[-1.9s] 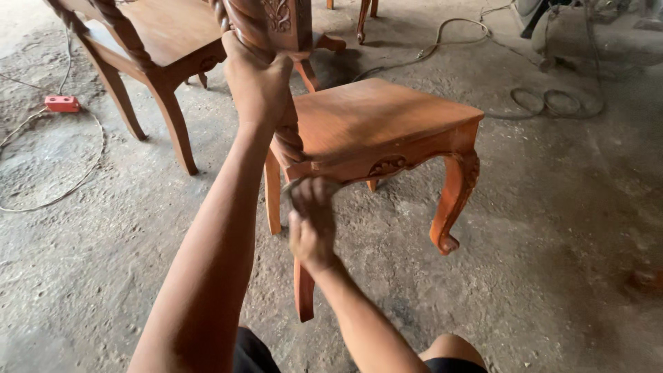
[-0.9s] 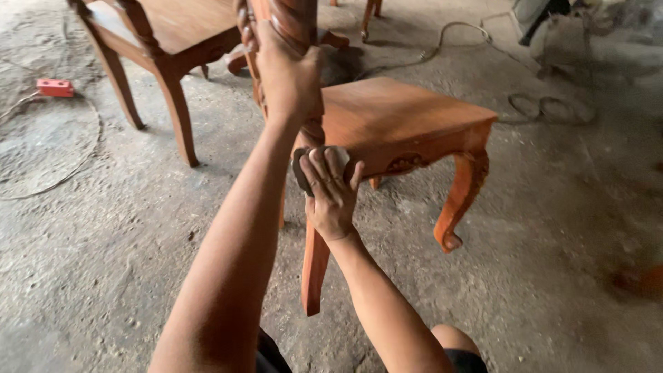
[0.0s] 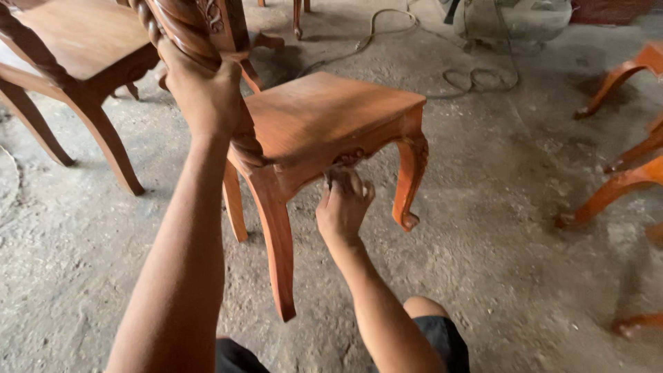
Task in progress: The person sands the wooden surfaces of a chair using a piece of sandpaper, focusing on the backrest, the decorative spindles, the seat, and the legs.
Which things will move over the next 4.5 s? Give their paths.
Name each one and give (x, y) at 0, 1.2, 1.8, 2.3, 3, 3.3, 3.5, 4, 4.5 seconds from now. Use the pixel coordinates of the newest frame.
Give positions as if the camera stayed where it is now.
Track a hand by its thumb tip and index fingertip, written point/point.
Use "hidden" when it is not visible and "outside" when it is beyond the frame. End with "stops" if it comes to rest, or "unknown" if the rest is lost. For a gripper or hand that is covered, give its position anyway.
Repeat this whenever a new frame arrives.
carved wooden chair with twisted posts: (314, 114) (330, 115) (324, 109) (333, 103) (319, 86) (328, 91) (330, 86) (346, 87) (339, 96)
gray piece of sandpaper: (340, 176) (442, 116) (428, 160) (422, 188) (429, 182) (457, 217) (441, 199) (398, 224) (424, 199)
left hand: (224, 50)/(186, 36) (226, 70)/(202, 44) (220, 65)/(201, 30) (228, 67)/(229, 58) (254, 125)/(240, 115) (243, 118)/(244, 118) (245, 123)/(249, 122) (252, 118)/(254, 113) (258, 138)/(223, 110)
right hand: (333, 173)/(330, 169) (438, 122)/(435, 121) (419, 170)/(425, 156) (416, 183)/(418, 173) (414, 192)/(414, 181) (444, 213)/(449, 206) (433, 206)/(437, 199) (418, 220)/(412, 216) (423, 198)/(421, 195)

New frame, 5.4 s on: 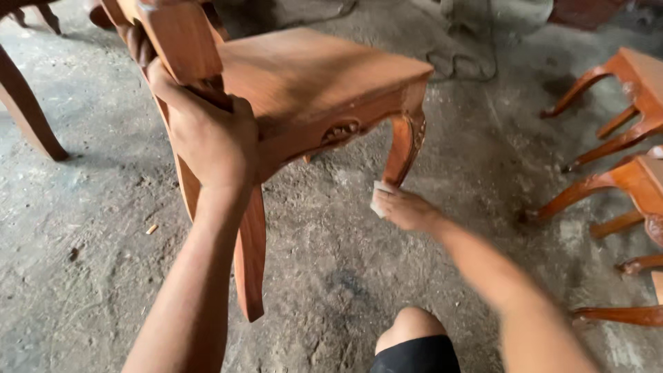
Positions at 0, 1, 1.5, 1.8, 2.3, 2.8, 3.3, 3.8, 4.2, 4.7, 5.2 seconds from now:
carved wooden chair with twisted posts: (295, 83) (296, 83) (296, 86) (298, 79) (314, 114) (291, 152) (257, 171) (237, 185) (234, 192) (241, 188) (247, 181)
gray piece of sandpaper: (383, 198) (396, 146) (422, 161) (400, 206) (345, 160) (413, 175) (384, 234) (320, 217) (273, 266) (367, 168) (345, 326)
left hand: (217, 101)/(157, 63) (220, 111)/(159, 77) (224, 117)/(174, 75) (228, 118)/(185, 77) (278, 170)/(223, 145) (226, 222)/(192, 203) (86, 170)/(66, 156) (33, 191)/outside (160, 283)/(158, 282) (176, 285)/(166, 277) (248, 337)/(279, 334)
right hand: (391, 203)/(380, 184) (410, 171)/(397, 156) (417, 172)/(419, 161) (388, 215)/(396, 203) (340, 170)/(335, 163) (412, 171)/(409, 180) (382, 234)/(377, 252) (334, 217)/(327, 216) (318, 213)/(315, 213) (374, 171)/(365, 175) (364, 305)/(357, 294)

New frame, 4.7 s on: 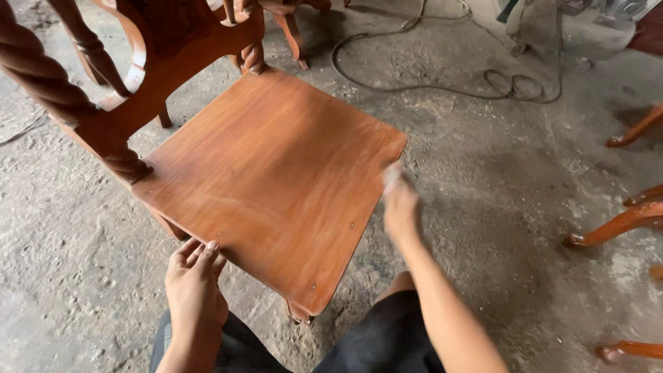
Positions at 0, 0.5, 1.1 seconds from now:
gray piece of sandpaper: (392, 176) (340, 312) (103, 288)
left hand: (210, 244)/(205, 237) (254, 295)/(279, 301) (137, 296)/(123, 267)
right hand: (397, 180)/(389, 183) (360, 298)/(357, 288) (279, 201)/(279, 190)

